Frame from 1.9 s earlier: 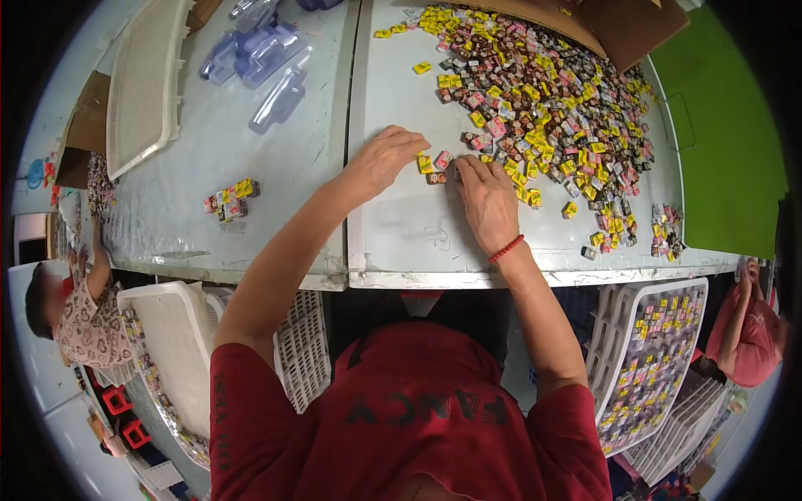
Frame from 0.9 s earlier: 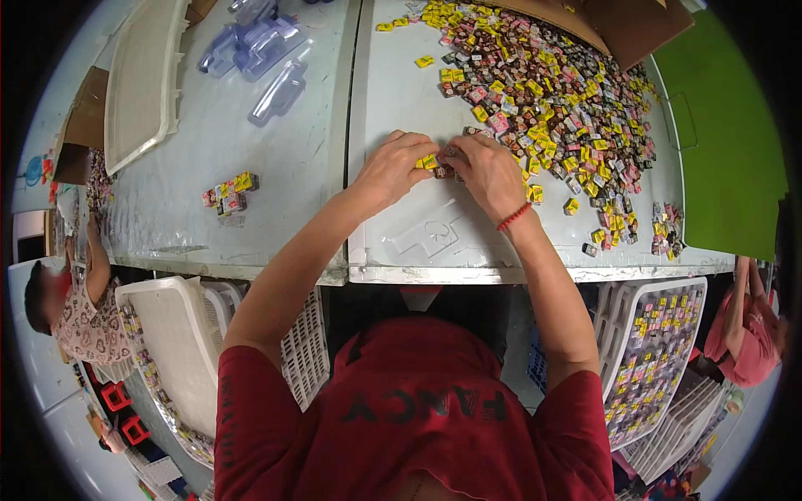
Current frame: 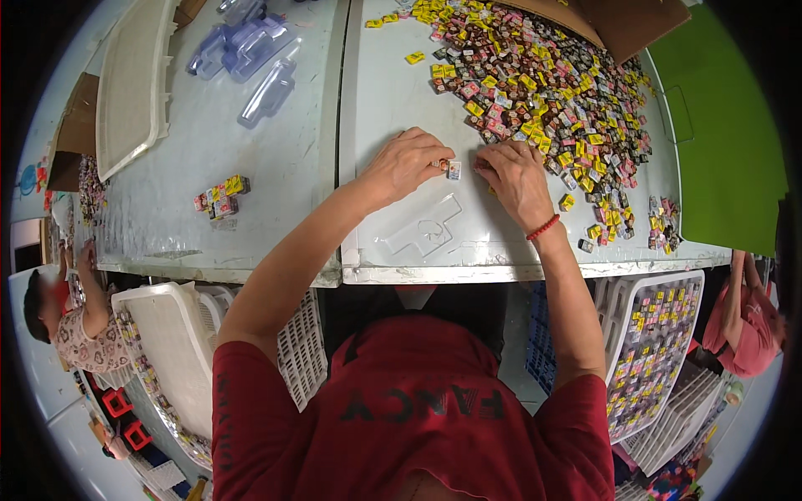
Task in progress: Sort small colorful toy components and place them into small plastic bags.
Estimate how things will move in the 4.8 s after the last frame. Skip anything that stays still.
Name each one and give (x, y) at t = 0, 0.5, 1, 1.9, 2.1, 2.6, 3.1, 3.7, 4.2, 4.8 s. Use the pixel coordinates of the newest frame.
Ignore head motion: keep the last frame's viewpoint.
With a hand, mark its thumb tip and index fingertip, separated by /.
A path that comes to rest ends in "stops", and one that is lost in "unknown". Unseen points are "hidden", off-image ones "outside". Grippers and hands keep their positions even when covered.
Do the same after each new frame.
small black toy block: hidden hidden hidden hidden hidden (494, 147) (492, 151) (474, 167) (470, 168) hidden
left hand: (439, 177)/(448, 159) (413, 175)/(415, 137) (430, 176)/(445, 138) (406, 175)/(406, 140) (422, 164)/(424, 135) (454, 125)/(462, 110) (428, 105)/(427, 91) (392, 174)/(394, 143) (407, 170)/(409, 139) (417, 165)/(421, 146)
right hand: (481, 170)/(482, 155) (472, 180)/(474, 164) (461, 174)/(462, 159) (491, 141)/(497, 125) (489, 140)/(492, 124) (495, 154)/(501, 141) (493, 157)/(496, 144) (479, 178)/(479, 156) (469, 179)/(472, 153) (463, 170)/(463, 149)

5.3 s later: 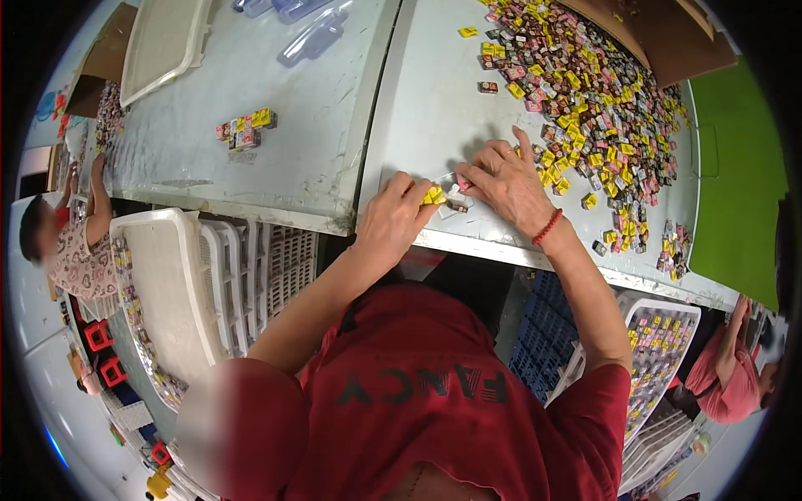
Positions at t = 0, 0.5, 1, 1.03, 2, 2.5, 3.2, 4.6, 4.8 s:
clear plastic blister tray: (445, 200) (445, 200) (443, 193) (440, 194) (469, 179) (457, 182) (461, 174) (473, 183) (470, 180)
small brown toy block: (457, 205) (457, 205) (457, 205) (457, 205) (457, 205) (457, 205) hidden (480, 179) hidden
small gray-white toy block: hidden hidden hidden hidden (499, 175) (489, 172) (475, 168) hidden hidden
left hand: (433, 208)/(428, 191) (428, 200)/(419, 170) (434, 204)/(434, 159) (434, 204)/(434, 159) (470, 206)/(481, 176) (458, 196)/(467, 157) (448, 165)/(463, 143) (461, 191)/(467, 178) (458, 190)/(463, 178)
right hand: (469, 188)/(462, 166) (468, 185)/(468, 161) (463, 184)/(472, 166) (458, 185)/(466, 167) (503, 168)/(509, 164) (473, 168)/(480, 165) (455, 205)/(456, 189) (488, 181)/(494, 171) (482, 185)/(485, 166)

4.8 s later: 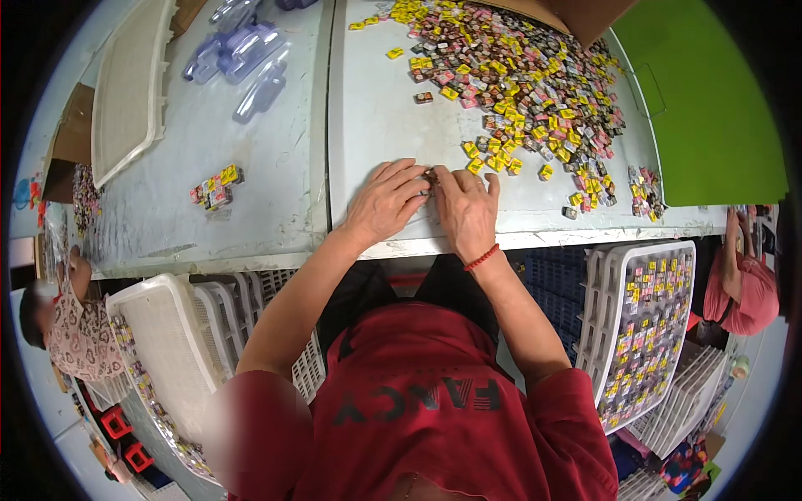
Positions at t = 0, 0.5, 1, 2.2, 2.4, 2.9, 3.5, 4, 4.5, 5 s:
clear plastic blister tray: (430, 187) (429, 195) (399, 201) (400, 178) stops
small yellow toy block: hidden hidden (388, 198) (382, 174) stops
small pink toy block: hidden hidden (398, 194) (394, 173) stops
small black toy block: hidden hidden (409, 192) (404, 172) stops
small yellow toy block: hidden hidden hidden hidden hidden hidden (518, 174) (518, 174) (518, 174) (542, 167)
left hand: (421, 199)/(423, 186) (417, 189)/(421, 171) (393, 225)/(378, 184) (388, 206)/(381, 160) (444, 186)/(455, 165) (509, 164)/(513, 156) (478, 210)/(487, 192) (486, 192)/(482, 171) (493, 188)/(490, 166) (492, 188)/(494, 168)
right hand: (442, 188)/(439, 170) (446, 187)/(445, 179) (408, 219)/(418, 175) (431, 192)/(455, 154) (532, 166)/(539, 152) (532, 173)/(538, 166) (532, 140)/(538, 138) (512, 202)/(519, 188) (513, 202)/(522, 186) (522, 195)/(533, 181)

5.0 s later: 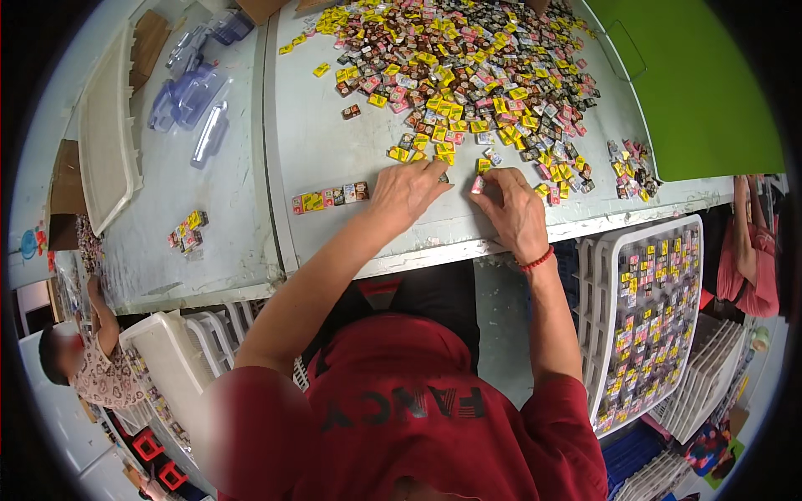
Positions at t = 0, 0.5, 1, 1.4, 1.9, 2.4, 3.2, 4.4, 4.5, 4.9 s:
clear plastic blister tray: (331, 202) (331, 202) (331, 202) (331, 202) (331, 202) (331, 202) (331, 202) (195, 221) stops
small black toy block: (444, 178) (433, 192) (444, 192) hidden hidden hidden hidden hidden hidden hidden
small yellow toy block: (482, 165) (453, 186) (456, 193) (458, 200) (327, 223) (323, 214) (327, 211) hidden hidden hidden
small pink toy block: (477, 184) (455, 206) (471, 197) (440, 201) (398, 207) hidden hidden hidden hidden hidden
left hand: (445, 191)/(444, 169) (433, 205)/(426, 185) (444, 204)/(452, 179) (456, 207)/(464, 189) (350, 226)/(345, 212) (342, 218)/(338, 206) (344, 226)/(343, 213) (179, 226)/(178, 220) (172, 233)/(170, 227) (177, 237)/(177, 232)
right hand: (477, 195)/(489, 178) (458, 212)/(468, 193) (472, 205)/(480, 189) (473, 203)/(478, 188) (404, 212)/(403, 197) (357, 217)/(355, 206) (365, 220)/(357, 206) (220, 197)/(223, 191) (208, 200)/(211, 195) (212, 198)/(219, 191)

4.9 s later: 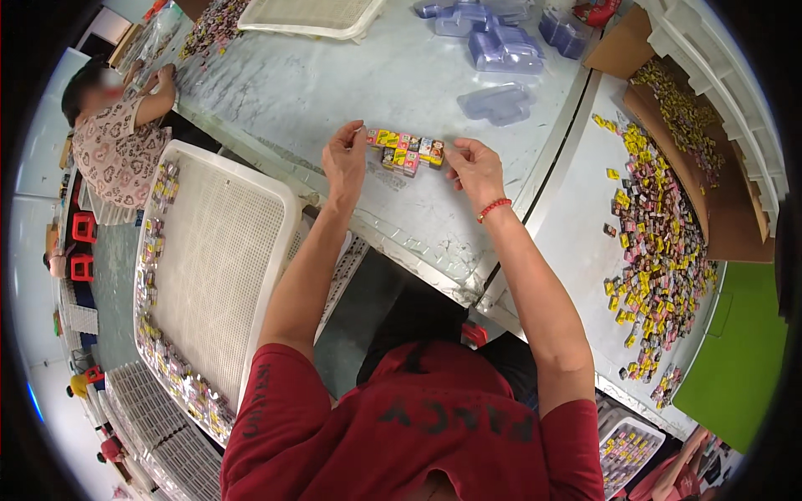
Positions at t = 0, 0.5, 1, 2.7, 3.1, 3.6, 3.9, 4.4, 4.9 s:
clear plastic blister tray: hidden (510, 106) (498, 96) (583, 311) stops
small yellow toy block: hidden hidden hidden (618, 287) (614, 262) (617, 272) (597, 263) stops
small black toy block: hidden hidden hidden hidden (607, 262) (598, 265) stops
left hand: (361, 130)/(360, 124) (497, 133)/(499, 122) (489, 120)/(491, 116) (593, 277)/(603, 274) (594, 254)/(603, 242) (599, 274)/(612, 264) (577, 266)/(586, 256) (621, 250)/(631, 247) (619, 246)/(628, 244)
right hand: (448, 149)/(451, 146) (496, 266)/(497, 257) (492, 271)/(491, 263) (606, 307)/(616, 299) (611, 305)/(622, 299) (620, 279)/(623, 271) (589, 281)/(595, 269) (620, 263)/(624, 257) (621, 263)/(626, 254)

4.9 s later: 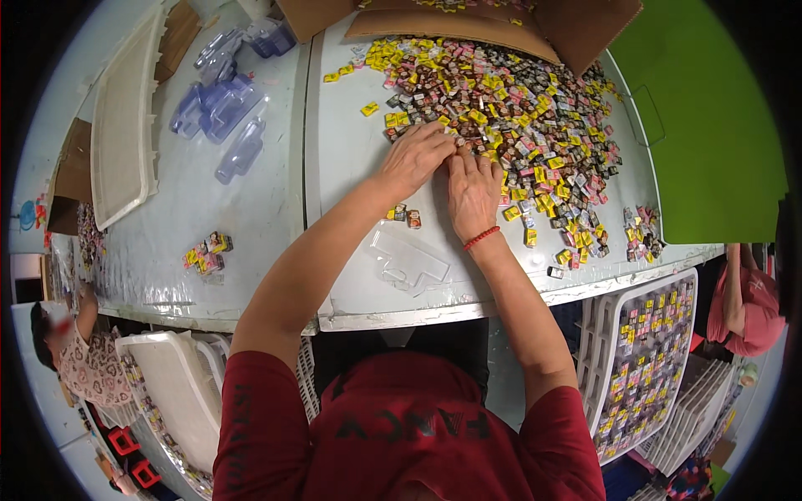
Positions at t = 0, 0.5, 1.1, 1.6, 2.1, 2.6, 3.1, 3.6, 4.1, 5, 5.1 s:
left hand: (439, 157)/(448, 146) (413, 170)/(415, 160) (361, 214)/(362, 204) (364, 211)/(366, 202) (360, 208)/(363, 197) (383, 217)/(383, 197) (374, 219)/(375, 203) (386, 222)/(388, 201) (379, 231)/(379, 210) (398, 229)/(402, 202) (400, 229)/(403, 202)
right hand: (452, 170)/(452, 157) (439, 185)/(438, 173) (532, 188)/(533, 178) (529, 160)/(545, 152) (510, 146)/(517, 150) (455, 216)/(460, 181) (456, 140)/(465, 111) (442, 224)/(442, 198) (433, 219)/(433, 197) (435, 205)/(428, 191) (439, 205)/(434, 193)

